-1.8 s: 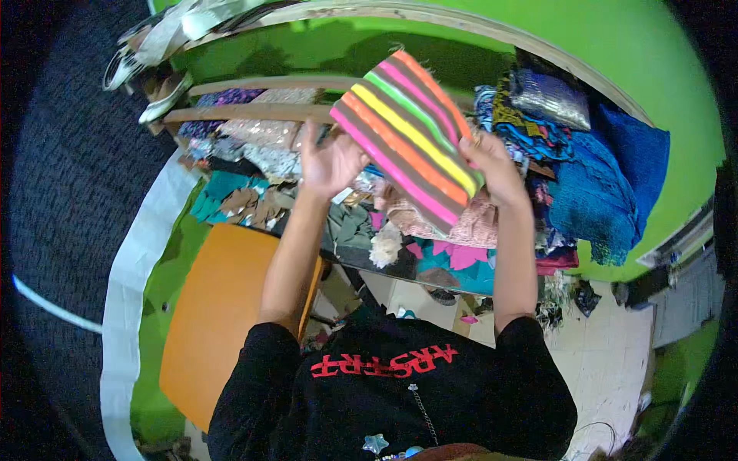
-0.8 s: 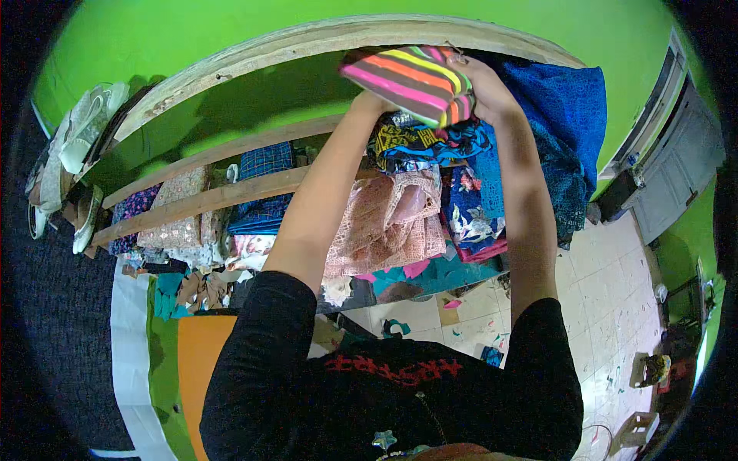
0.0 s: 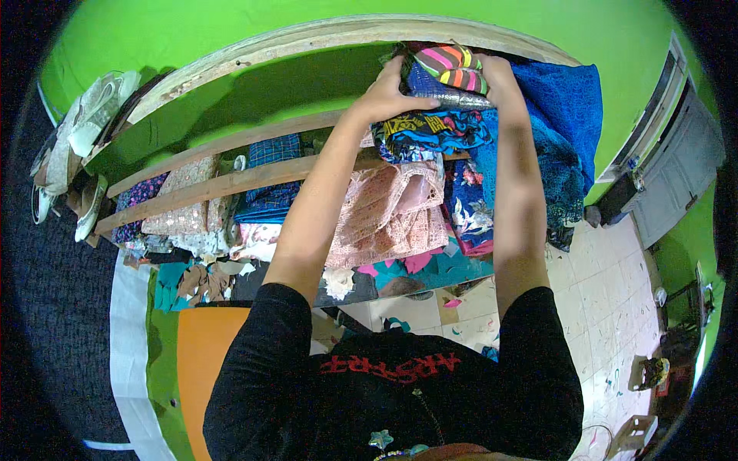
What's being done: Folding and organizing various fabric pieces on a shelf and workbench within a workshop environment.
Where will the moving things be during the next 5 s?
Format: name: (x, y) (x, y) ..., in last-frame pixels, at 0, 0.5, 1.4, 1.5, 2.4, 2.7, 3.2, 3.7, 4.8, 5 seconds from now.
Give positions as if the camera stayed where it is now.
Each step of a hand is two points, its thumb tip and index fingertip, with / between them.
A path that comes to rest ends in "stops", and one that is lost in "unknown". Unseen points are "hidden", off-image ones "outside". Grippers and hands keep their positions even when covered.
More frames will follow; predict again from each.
multicolored striped folded fabric: (450, 68) (455, 67) (423, 140) stops
left hand: (436, 106)/(404, 59) (423, 105)/(412, 57) outside outside (414, 459)/(422, 458) outside outside outside outside outside
right hand: (473, 51)/(468, 56) (473, 95)/(497, 85) outside outside outside outside outside (409, 460)/outside outside outside

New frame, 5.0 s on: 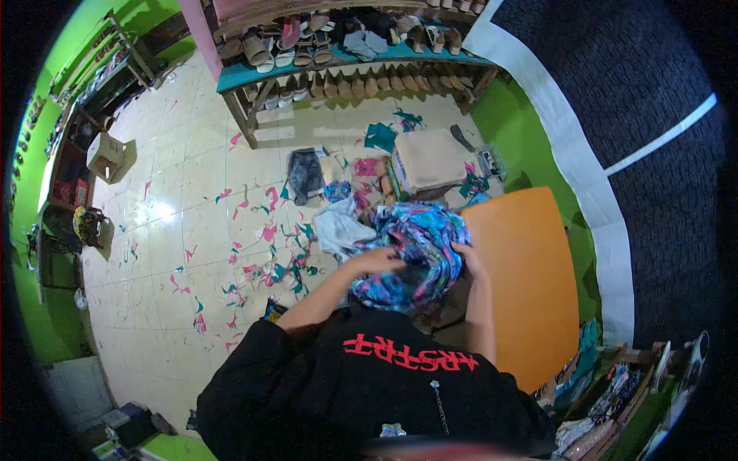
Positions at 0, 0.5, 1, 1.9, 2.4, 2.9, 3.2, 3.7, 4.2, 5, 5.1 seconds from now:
blue floral fabric with pale reverse: (413, 254) (470, 311) (493, 297) (519, 255) (499, 277) (504, 285) (529, 290) (515, 270) (505, 265) (549, 283) (549, 285)
left hand: (407, 268)/(400, 268) (451, 267)/(456, 272) (450, 162)/(459, 167) (562, 169)/(555, 161) (479, 255)/(482, 245) (501, 197)/(497, 198) (585, 162)/(593, 167) (505, 238)/(501, 215) (441, 236)/(433, 240) (589, 209)/(590, 210) (586, 220)/(584, 218)
right hand: (449, 245)/(447, 235) (515, 345)/(508, 319) (584, 345)/(586, 332) (597, 333)/(604, 344) (503, 321)/(519, 332) (579, 336)/(575, 325) (648, 341)/(649, 329) (516, 319)/(539, 312) (499, 321)/(503, 317) (640, 282)/(644, 280) (636, 281)/(644, 281)

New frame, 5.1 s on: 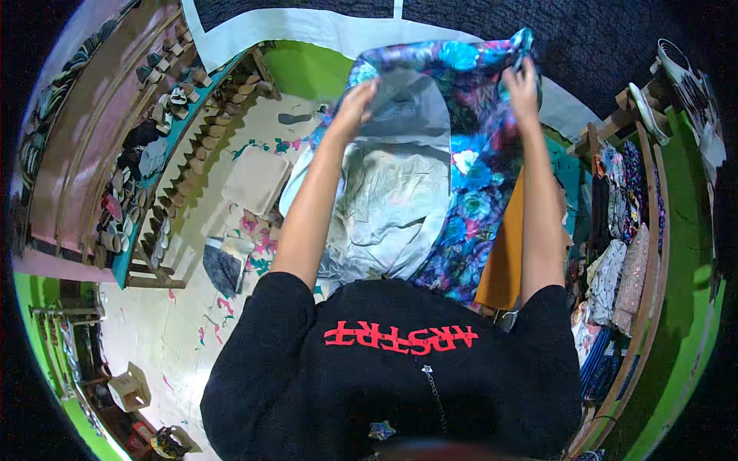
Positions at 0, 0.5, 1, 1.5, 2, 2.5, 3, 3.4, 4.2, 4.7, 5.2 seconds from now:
blue floral fabric with pale reverse: (429, 167) (394, 185) (400, 191) (389, 188) (383, 198) (404, 212) (383, 220) (373, 258) (355, 209) (382, 188) (380, 201)
left hand: (374, 89)/(379, 85) (350, 212)/(344, 206) (279, 153)/(275, 152) (363, 242)/(372, 227) (301, 224)/(306, 228) (314, 220)/(332, 222) (281, 215)/(291, 208) (210, 189)/(219, 177) (220, 124)/(222, 122) (327, 242)/(333, 246) (219, 174)/(232, 170)
right hand: (508, 70)/(522, 59) (446, 208)/(455, 190) (514, 171)/(521, 159) (411, 213)/(403, 220) (455, 243)/(457, 239) (497, 299)/(499, 292) (422, 295)/(433, 288) (525, 332)/(530, 329) (421, 285)/(427, 282) (458, 260)/(475, 265) (533, 250)/(532, 252)

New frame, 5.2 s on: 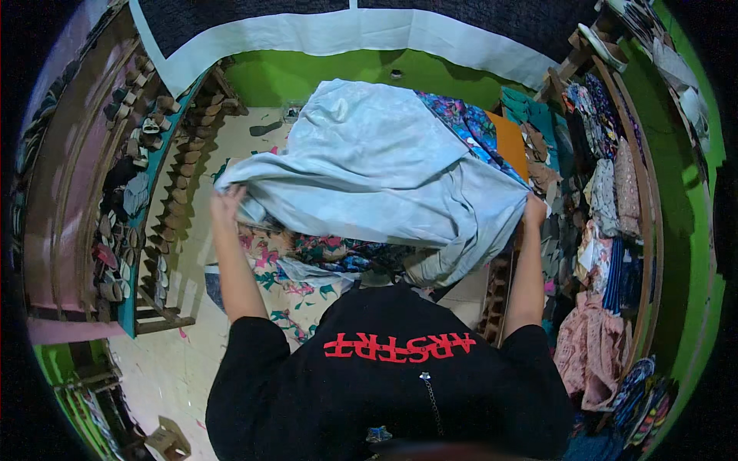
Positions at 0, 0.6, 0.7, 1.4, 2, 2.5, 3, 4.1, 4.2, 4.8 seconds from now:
blue floral fabric with pale reverse: (381, 175) (413, 174) (423, 172) (380, 166) (280, 234) (233, 334) (272, 318) (320, 300) (321, 302) (325, 257)
left hand: (212, 188)/(224, 181) (368, 172)/(363, 167) (398, 160)/(403, 162) (400, 173)/(413, 177) (199, 296)/(207, 256) (137, 363)/(131, 339) (100, 292)/(104, 276) (140, 226)/(148, 226) (141, 216)/(155, 218) (112, 143)/(116, 126)
right hand: (531, 192)/(530, 195) (559, 153)/(552, 153) (550, 143)/(542, 138) (443, 183)/(439, 185) (339, 224)/(331, 229) (373, 364)/(373, 363) (487, 241)/(487, 234) (523, 261)/(517, 257) (522, 266)/(507, 263) (606, 241)/(618, 223)

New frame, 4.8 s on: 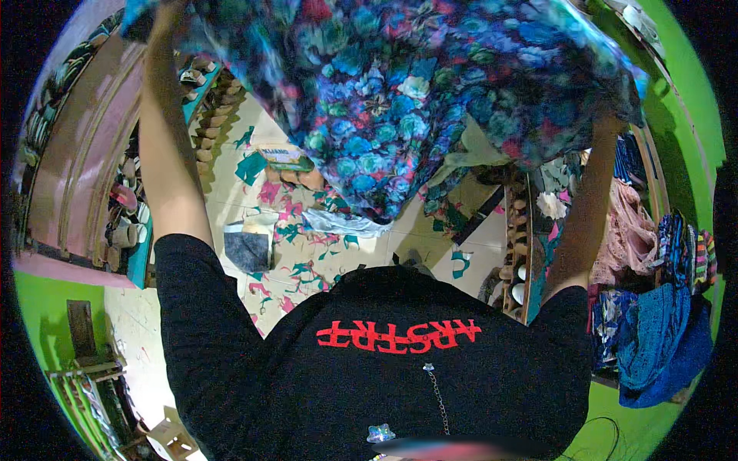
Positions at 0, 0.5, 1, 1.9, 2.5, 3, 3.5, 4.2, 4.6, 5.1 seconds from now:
blue floral fabric with pale reverse: (386, 86) (379, 165) (364, 195) (348, 199) (405, 156) (421, 96) (421, 99) (389, 112) (343, 86) (282, 51)
left hand: (213, 18)/(211, 15) (197, 87)/(208, 85) (155, 128)/(160, 131) (104, 174)/(100, 175) (360, 53)/(372, 36) (428, 31)/(436, 23) (428, 172)/(414, 154) (240, 162)/(236, 157) (150, 61)/(148, 63) outside
right hand: (586, 91)/(590, 79) (571, 172)/(568, 164) (558, 198)/(557, 190) (605, 195)/(598, 187) (463, 83)/(468, 61) (434, 41)/(421, 21) (431, 20)/(426, 15) (450, 31)/(448, 28) (377, 42)/(374, 23) (287, 49)/(283, 49)

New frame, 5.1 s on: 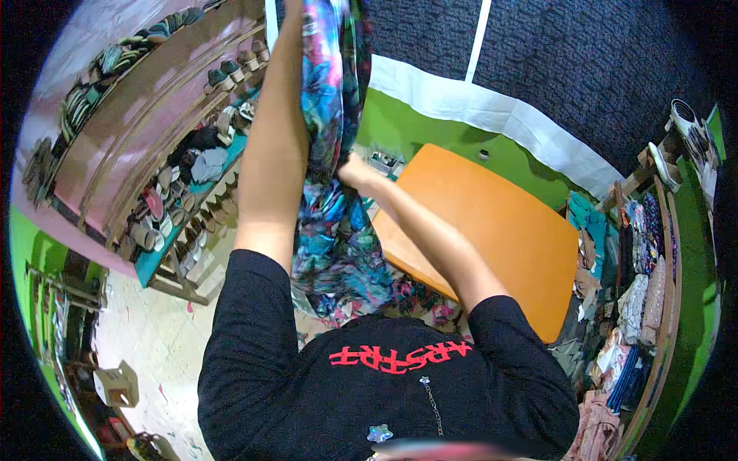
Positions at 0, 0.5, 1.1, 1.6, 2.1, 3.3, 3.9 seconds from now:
blue floral fabric with pale reverse: (331, 161) (419, 70) (487, 96) (547, 117) (476, 227) (468, 253) (455, 235)
left hand: outside outside outside (465, 25)/(464, 22) (400, 203)/(412, 193) (342, 213)/(354, 214) (363, 213)/(363, 213)
right hand: (337, 162)/(335, 154) (493, 13)/(473, 9) (549, 109)/(551, 94) (658, 170)/(654, 163) (524, 292)/(536, 283) (534, 338)/(537, 347) (539, 289)/(543, 301)

